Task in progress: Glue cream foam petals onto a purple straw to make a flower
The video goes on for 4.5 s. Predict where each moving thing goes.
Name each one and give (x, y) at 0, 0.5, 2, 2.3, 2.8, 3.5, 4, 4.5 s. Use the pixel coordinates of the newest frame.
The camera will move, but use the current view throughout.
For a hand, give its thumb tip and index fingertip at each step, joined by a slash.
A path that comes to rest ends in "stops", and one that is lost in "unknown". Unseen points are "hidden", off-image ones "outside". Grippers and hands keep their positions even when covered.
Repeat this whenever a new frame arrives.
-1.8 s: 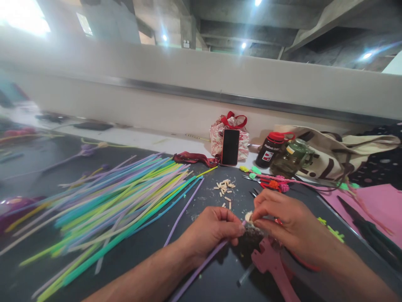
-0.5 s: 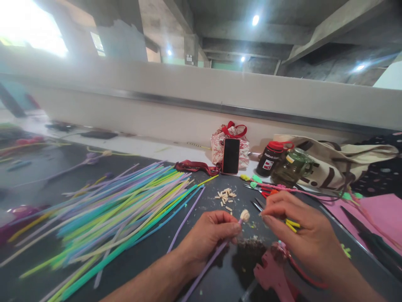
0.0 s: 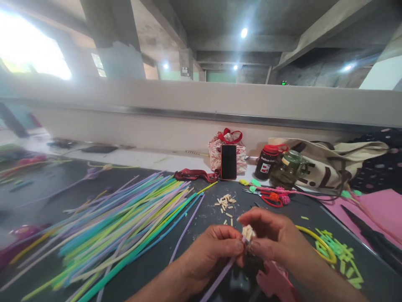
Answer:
left hand: (245, 247)/(243, 252) (246, 249)/(243, 261) (246, 254)/(246, 264) (246, 255)/(245, 265) (246, 252)/(245, 263) (243, 249)/(244, 263) (244, 250)/(245, 265) (243, 252)/(244, 266)
right hand: (247, 246)/(239, 226) (256, 254)/(243, 236) (255, 251)/(251, 251) (256, 253)/(252, 252) (255, 249)/(250, 252) (260, 253)/(244, 235) (256, 246)/(250, 248) (259, 252)/(252, 245)

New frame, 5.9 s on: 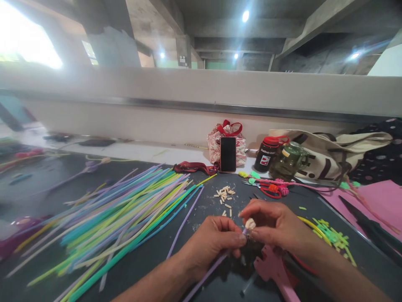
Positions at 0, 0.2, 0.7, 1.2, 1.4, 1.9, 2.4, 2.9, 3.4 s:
purple stem with cream flower head: (220, 259) (221, 258) (223, 255) (222, 250) (222, 248) (211, 238) (214, 238) (223, 245) (216, 241)
left hand: (248, 240)/(240, 241) (248, 241)/(240, 240) (245, 234)/(239, 240) (241, 230)/(236, 235) (240, 226)/(237, 234) (230, 212)/(229, 219) (231, 213)/(222, 218) (237, 224)/(226, 224) (229, 209)/(219, 216)
right hand: (249, 236)/(241, 223) (248, 235)/(243, 229) (253, 241)/(239, 215) (264, 210)/(257, 204) (259, 206)/(259, 209) (260, 206)/(260, 209) (252, 208)/(257, 215) (243, 215)/(240, 216) (234, 223)/(233, 232)

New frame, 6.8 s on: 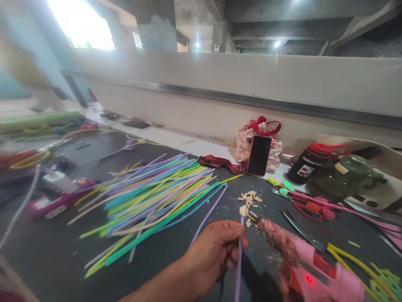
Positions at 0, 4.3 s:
purple stem with cream flower head: (240, 254) (231, 252)
left hand: (242, 229)/(243, 242) (238, 221)/(238, 228)

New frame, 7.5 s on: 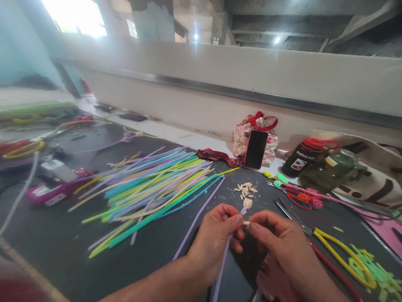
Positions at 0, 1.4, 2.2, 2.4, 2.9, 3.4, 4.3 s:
purple stem with cream flower head: (227, 245) (228, 250) (229, 255) (228, 255) (226, 255) (221, 258) (216, 258)
small cream petal piece: (246, 223) (248, 225) (254, 226) (253, 225) (252, 224) (250, 222) hidden
left hand: (246, 217)/(238, 219) (250, 225)/(241, 220) (249, 222)/(249, 228) (251, 224)/(250, 228) (249, 225)/(247, 224) (251, 226)/(244, 226) (246, 227)/(246, 231)
right hand: (249, 226)/(250, 234) (252, 227)/(252, 235) (262, 227)/(259, 236) (261, 225)/(258, 235) (260, 225)/(257, 232) stops

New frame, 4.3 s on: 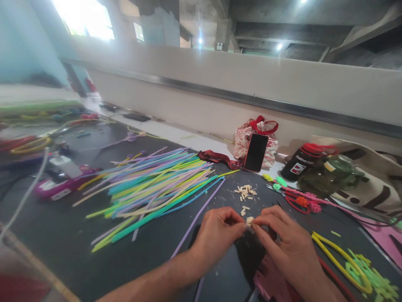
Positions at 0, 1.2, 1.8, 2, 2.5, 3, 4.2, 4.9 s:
purple stem with cream flower head: (215, 256) (219, 253) (218, 254) (218, 253) (221, 252) (222, 252) (220, 259) (222, 263)
left hand: (245, 228)/(244, 231) (255, 234)/(244, 236) (252, 233)/(244, 237) (253, 233)/(244, 236) (250, 231)/(242, 235) (246, 221)/(239, 230) (252, 241)/(246, 246) (251, 254)/(253, 253)
right hand: (257, 227)/(254, 230) (270, 248)/(253, 219) (265, 239)/(256, 235) (263, 237)/(257, 235) (272, 232)/(264, 211) (261, 237)/(252, 211) (263, 244)/(253, 242) (261, 245)/(257, 249)

